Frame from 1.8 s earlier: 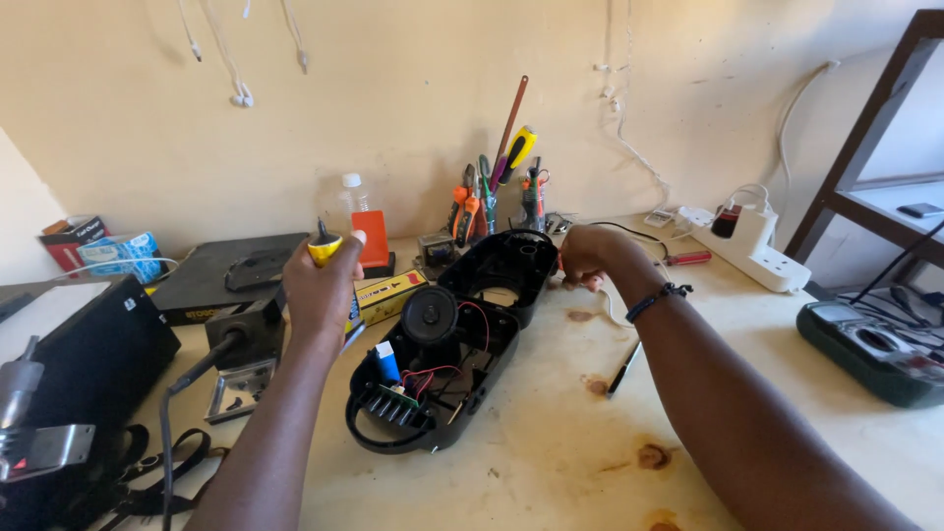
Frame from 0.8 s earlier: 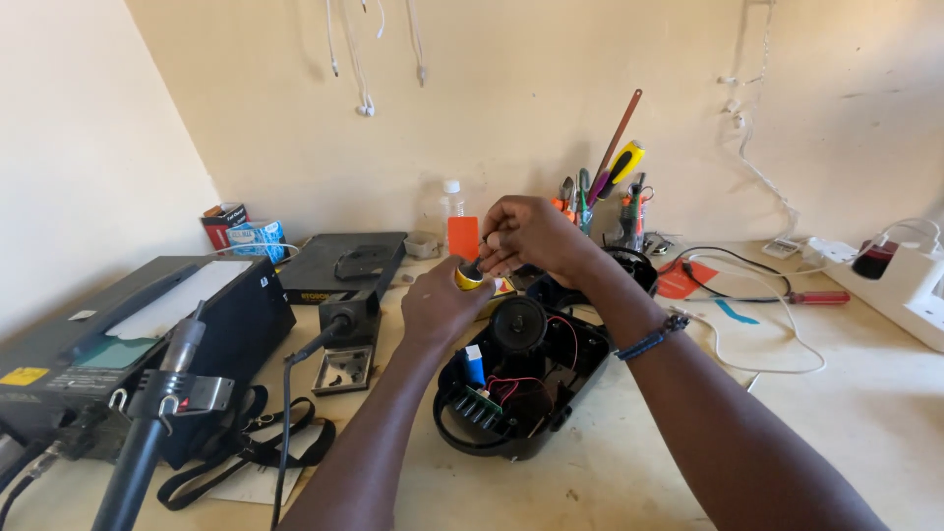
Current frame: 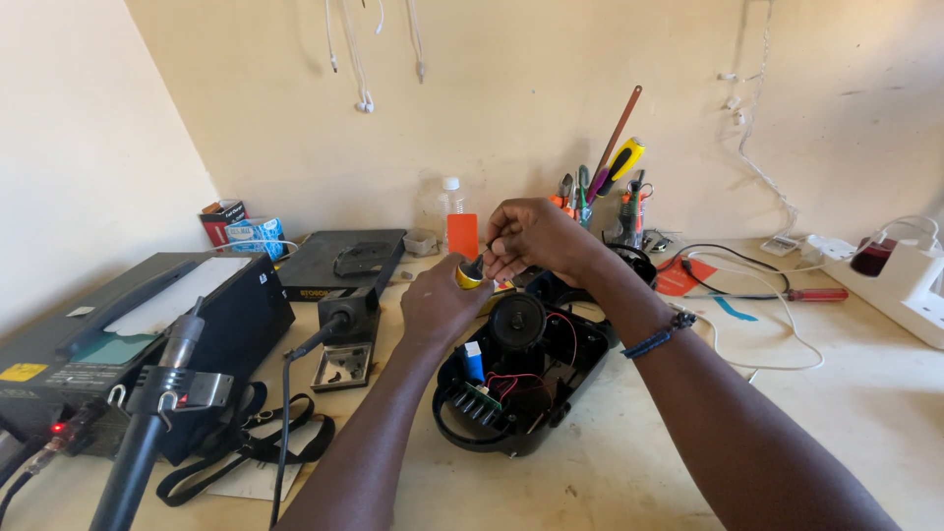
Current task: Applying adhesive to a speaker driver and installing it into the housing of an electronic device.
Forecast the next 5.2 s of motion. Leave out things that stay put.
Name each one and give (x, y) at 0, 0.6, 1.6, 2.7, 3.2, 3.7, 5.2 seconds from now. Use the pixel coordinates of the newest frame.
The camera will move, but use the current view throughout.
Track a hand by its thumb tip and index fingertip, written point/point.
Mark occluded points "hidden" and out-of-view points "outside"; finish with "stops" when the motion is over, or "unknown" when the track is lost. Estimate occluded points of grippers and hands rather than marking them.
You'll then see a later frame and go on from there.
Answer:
right hand: (492, 248)/(484, 239) (493, 249)/(485, 243) (497, 253)/(494, 261) (500, 246)/(493, 244) (495, 250)/(491, 248) (499, 248)/(493, 247) (502, 246)/(495, 255)

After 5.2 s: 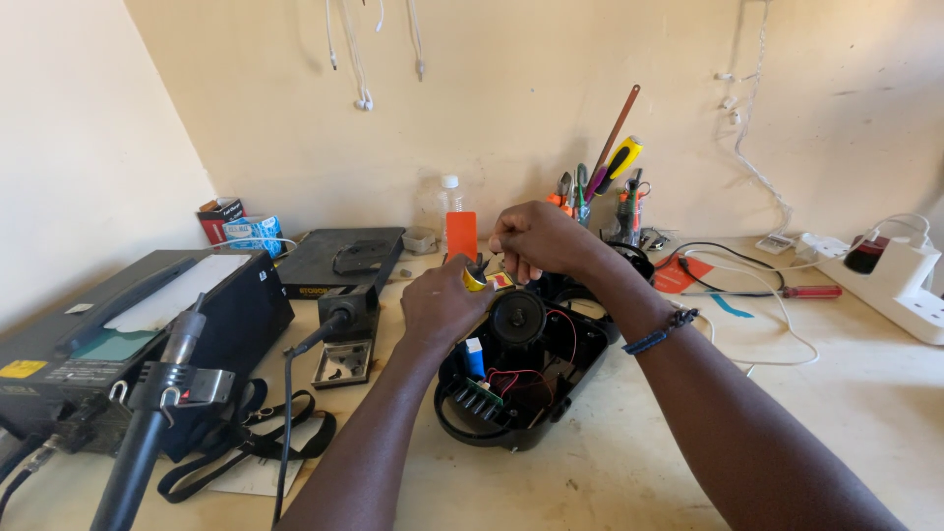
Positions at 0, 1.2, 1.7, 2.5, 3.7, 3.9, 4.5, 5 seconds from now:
yellow and silver glue tube: (474, 279) (470, 279) (474, 279) (470, 274) (540, 200) (542, 201) (546, 218) (546, 213)
yellow cardboard glue box: (499, 283) hidden hidden hidden (472, 262) stops
left hand: (495, 286)/(469, 267) (489, 286)/(468, 268) (494, 286)/(470, 269) (481, 278)/(464, 279) (460, 295)/(446, 257) (462, 298)/(443, 260) (464, 296)/(448, 256) (466, 296)/(450, 254)
right hand: (502, 243)/(495, 252) (481, 261)/(482, 274) (479, 263)/(483, 276) (463, 250)/(486, 258) (578, 170)/(567, 159) (579, 173)/(569, 163) (577, 187)/(560, 177) (584, 179)/(564, 164)

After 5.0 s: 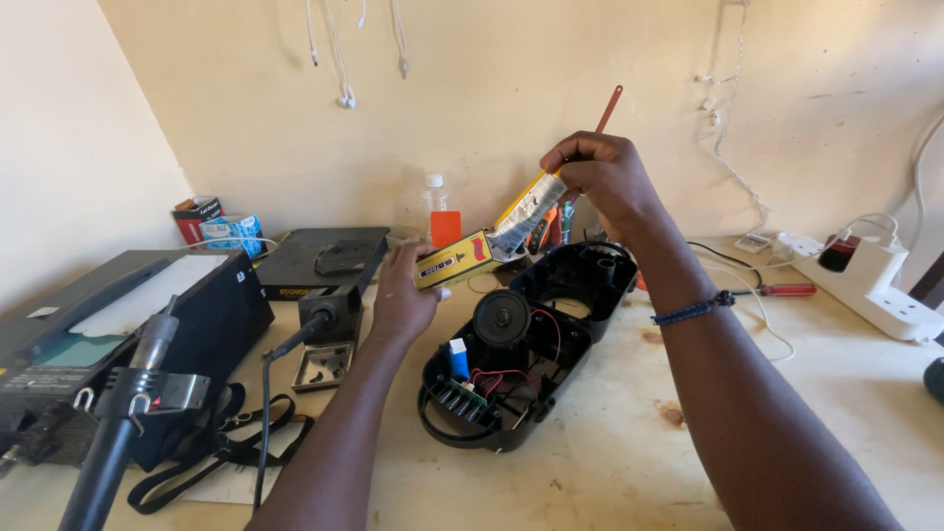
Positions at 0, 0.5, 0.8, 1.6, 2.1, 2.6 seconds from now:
yellow and silver glue tube: (528, 212) (528, 208) (528, 205) (492, 210) hidden hidden
yellow cardboard glue box: (453, 261) (448, 258) (447, 257) (449, 247) (449, 247) (471, 219)
left hand: (449, 296)/(432, 253) (445, 291)/(428, 248) (442, 292)/(425, 250) (451, 288)/(423, 247) (452, 284)/(424, 246) (483, 268)/(450, 226)
right hand: (565, 178)/(545, 163) (571, 181)/(549, 161) (574, 180)/(553, 160) (511, 209)/(518, 175) (497, 226)/(476, 214) (469, 224)/(498, 206)

